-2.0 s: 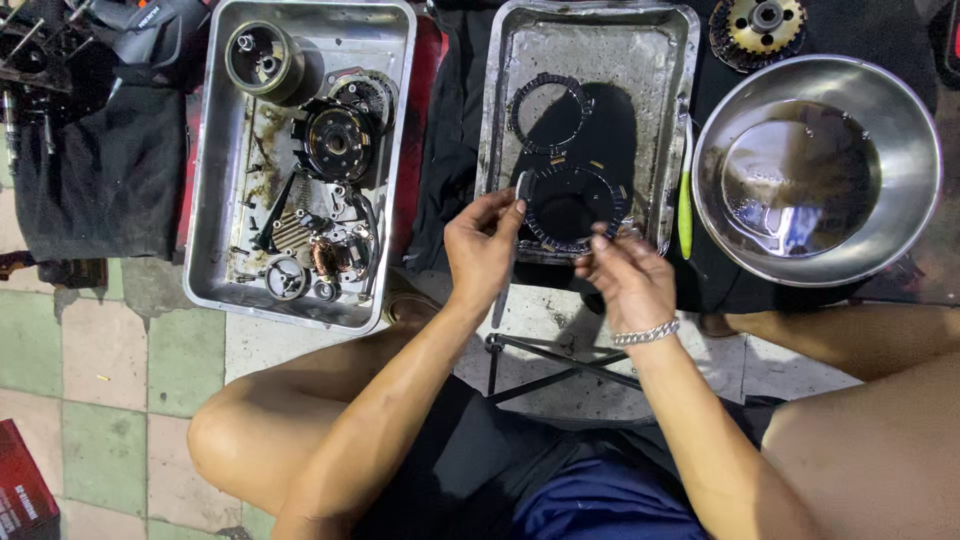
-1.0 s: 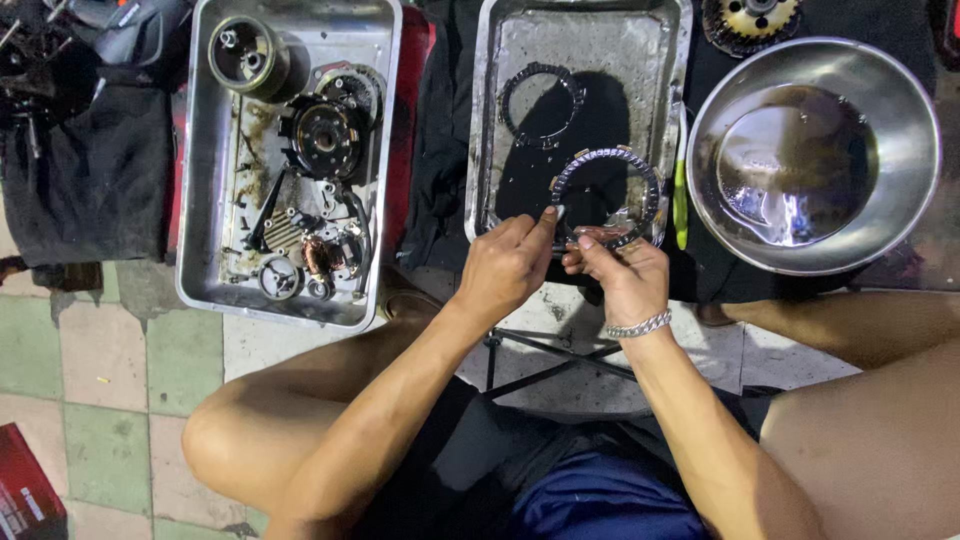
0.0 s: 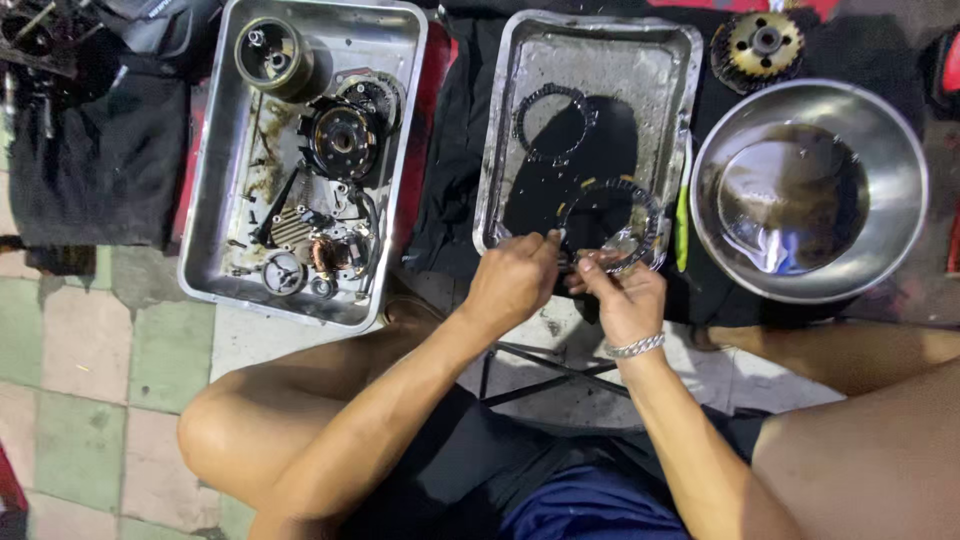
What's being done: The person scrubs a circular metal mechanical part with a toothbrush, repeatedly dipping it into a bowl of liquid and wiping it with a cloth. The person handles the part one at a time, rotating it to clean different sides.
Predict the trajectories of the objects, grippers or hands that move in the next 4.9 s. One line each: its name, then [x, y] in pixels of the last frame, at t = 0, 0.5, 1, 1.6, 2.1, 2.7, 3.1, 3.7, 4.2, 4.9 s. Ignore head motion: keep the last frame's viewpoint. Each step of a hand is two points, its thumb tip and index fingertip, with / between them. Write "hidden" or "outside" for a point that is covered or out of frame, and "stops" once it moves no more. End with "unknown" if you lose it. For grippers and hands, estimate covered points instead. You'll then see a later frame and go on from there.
black toothed clutch plate ring: [612, 226] [598, 232] [619, 220] [587, 240] [585, 240] [561, 248] [558, 252] [557, 255] [560, 250] [551, 255]
pale gray toothbrush: [526, 267] [516, 245] [537, 274] [489, 275] [503, 258] [540, 241] [552, 254] [547, 245] [542, 238] [558, 266]
left hand: [550, 253]/[555, 226] [538, 233]/[542, 216] [564, 267]/[572, 241] [515, 233]/[510, 226] [520, 237]/[526, 227] [566, 229]/[580, 199] [574, 254]/[592, 225] [571, 240]/[586, 210] [569, 236]/[581, 207] [579, 249]/[591, 225]
right hand: [586, 260]/[589, 257] [577, 271]/[576, 268] [597, 254]/[597, 248] [632, 262]/[628, 227] [628, 251]/[637, 230] [604, 264]/[604, 237] [605, 262]/[605, 238] [594, 261]/[597, 241] stops

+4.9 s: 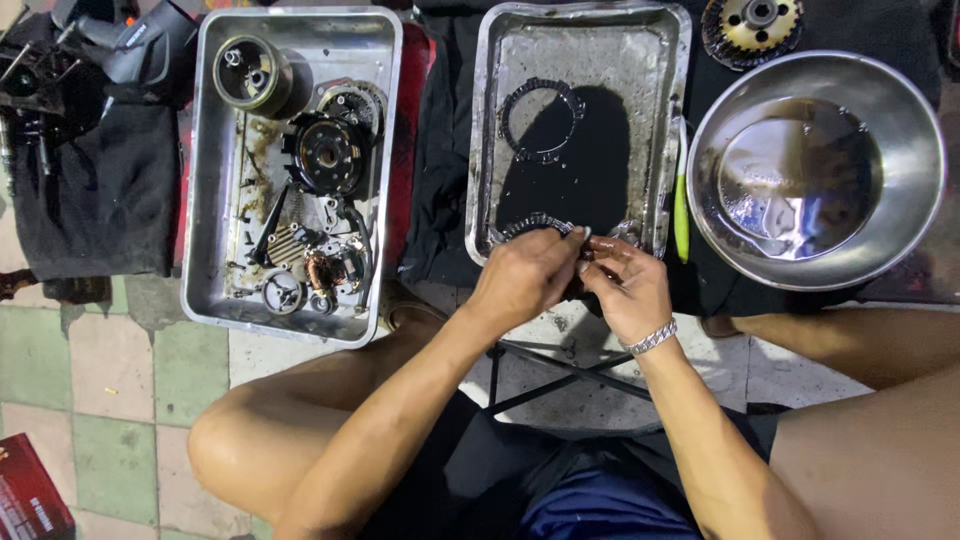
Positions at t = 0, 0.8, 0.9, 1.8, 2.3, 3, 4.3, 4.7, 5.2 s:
black toothed clutch plate ring: [540, 255] [547, 258] [542, 260] [541, 255] [542, 250] [535, 264] [553, 227] stops
pale gray toothbrush: [543, 268] [523, 240] [535, 255] [530, 257] [524, 253] [528, 259] [480, 269] [472, 263] [471, 264]
left hand: [563, 249]/[574, 224] [555, 232]/[559, 205] [563, 240]/[570, 213] [558, 248]/[565, 220] [555, 246]/[562, 217] [550, 249]/[560, 213] [501, 219]/[495, 239] [500, 215]/[493, 230] [502, 219]/[499, 226]
right hand: [580, 264]/[584, 241] [584, 268]/[584, 246] [582, 267]/[584, 245] [580, 266]/[585, 243] [580, 265]/[584, 241] [575, 270]/[580, 248] [607, 252]/[611, 230] [624, 241]/[615, 225] [620, 246]/[614, 237]

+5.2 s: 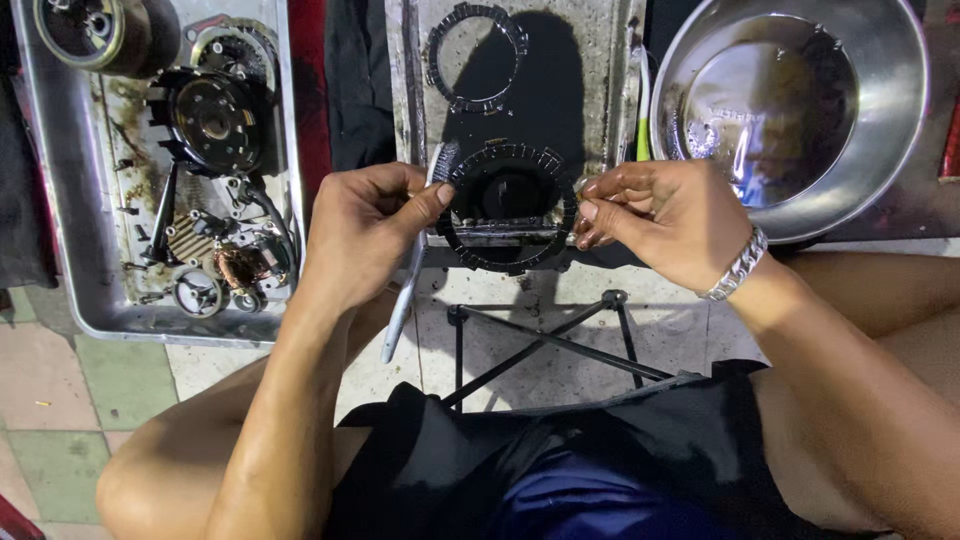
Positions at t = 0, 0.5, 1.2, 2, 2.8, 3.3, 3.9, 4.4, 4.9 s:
black toothed clutch plate ring: [507, 206] [508, 211] [507, 216] [509, 220] [508, 258] [509, 266] [522, 213] [570, 239] [556, 260]
pale gray toothbrush: [414, 253] [415, 253] [415, 256] [425, 262] [420, 279] [425, 280] [435, 253] [460, 218] [461, 214]
left hand: [446, 193]/[444, 202] [448, 196]/[442, 209] [451, 199]/[444, 214] [453, 201]/[448, 213] [469, 226]/[458, 236] [472, 231]/[463, 230] [466, 193]/[453, 216] [503, 209]/[529, 139] [487, 218]/[525, 155]
right hand: [593, 213]/[586, 202] [590, 224]/[586, 211] [587, 224]/[582, 215] [582, 224]/[579, 209] [579, 237]/[572, 225] [571, 247]/[569, 229] [591, 202]/[578, 184] [579, 185]/[570, 188] [562, 191]/[553, 208]

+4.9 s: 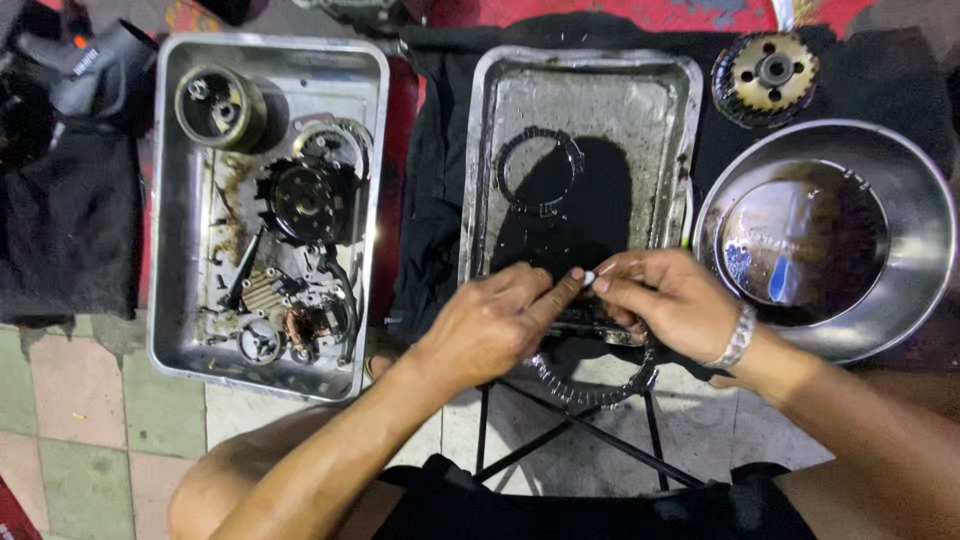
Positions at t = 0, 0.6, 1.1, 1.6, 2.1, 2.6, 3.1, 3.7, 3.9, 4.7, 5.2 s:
black toothed clutch plate ring: [591, 345] [606, 344] [607, 343] [609, 337] [614, 323] [593, 323] [588, 332] [614, 297] [603, 289] [587, 317] [583, 330]
pale gray toothbrush: [518, 306] [517, 310] [510, 313] [503, 314] [486, 312] [499, 305] [506, 310] [488, 310] [493, 301] [502, 293] [487, 298]
left hand: [538, 309]/[578, 266] [534, 316]/[569, 279] [531, 316]/[566, 277] [527, 321]/[563, 278] [504, 320]/[543, 273] [522, 315]/[554, 265] [535, 307]/[565, 265] [509, 306]/[538, 263] [527, 283]/[534, 248] [539, 284]/[545, 251] [523, 299]/[561, 261]
right hand: [601, 286]/[591, 298] [607, 291]/[592, 299] [614, 291]/[602, 299] [612, 287]/[603, 294] [628, 276]/[619, 280] [611, 286]/[602, 280] [602, 286]/[590, 286] [651, 250]/[638, 253] [651, 253]/[635, 246] [619, 268]/[603, 281] [605, 286]/[589, 286]

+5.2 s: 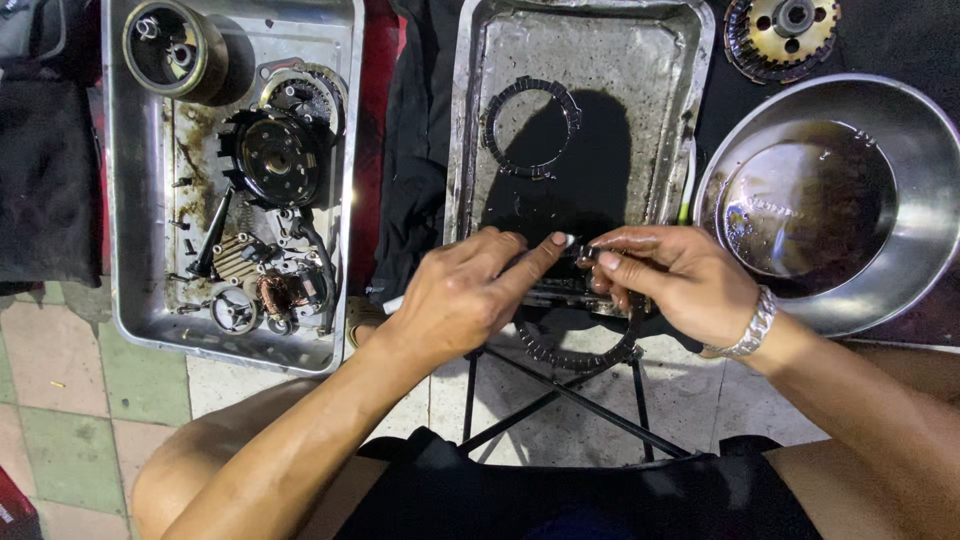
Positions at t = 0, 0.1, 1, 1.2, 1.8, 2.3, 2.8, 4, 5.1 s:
black toothed clutch plate ring: [581, 306] [580, 307] [597, 306] [592, 303] [590, 306] [600, 285] [591, 254] [547, 261] [567, 267]
pale gray toothbrush: [478, 273] [488, 279] [478, 280] [479, 273] [493, 284] [476, 282] [462, 261] [505, 268] [532, 270]
left hand: [517, 274]/[561, 234] [523, 286]/[569, 239] [515, 290]/[561, 244] [518, 287]/[560, 241] [520, 291]/[561, 244] [501, 284]/[541, 243] [507, 247]/[511, 208] [537, 257]/[552, 210] [564, 264]/[582, 219]
right hand: [606, 260]/[588, 260] [600, 270]/[586, 271] [610, 265]/[598, 264] [610, 264]/[594, 262] [602, 266]/[587, 264] [623, 244]/[609, 245] [638, 227]/[625, 214] [602, 276]/[590, 270] [615, 264]/[619, 245]

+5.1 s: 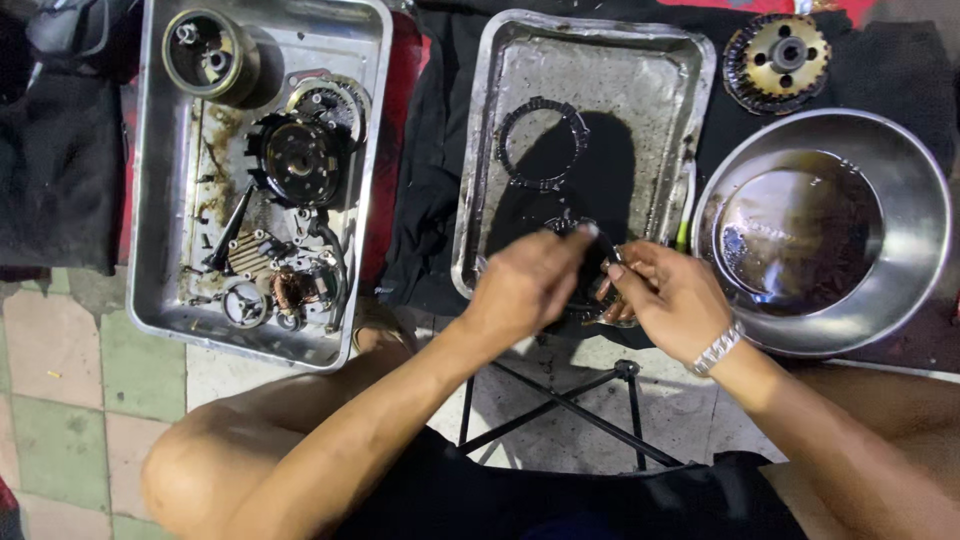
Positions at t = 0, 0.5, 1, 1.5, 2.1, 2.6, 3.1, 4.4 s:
black toothed clutch plate ring: [570, 276] [558, 269] [562, 269] [558, 272] [555, 279] [565, 276] [558, 278] [560, 252]
pale gray toothbrush: [538, 274] [522, 259] [523, 262] [519, 259] [530, 289] [538, 296] [534, 296] [527, 276]
left hand: [569, 271]/[587, 228] [555, 255]/[564, 213] [559, 254]/[568, 216] [552, 246]/[558, 206] [555, 251]/[564, 208] [566, 265]/[578, 220] [563, 265]/[573, 221] [549, 236]/[551, 199]
right hand: [615, 274]/[620, 257] [610, 276]/[602, 269] [607, 278]/[599, 275] [604, 284]/[597, 276] [598, 288]/[591, 292] [606, 279]/[597, 280] stops

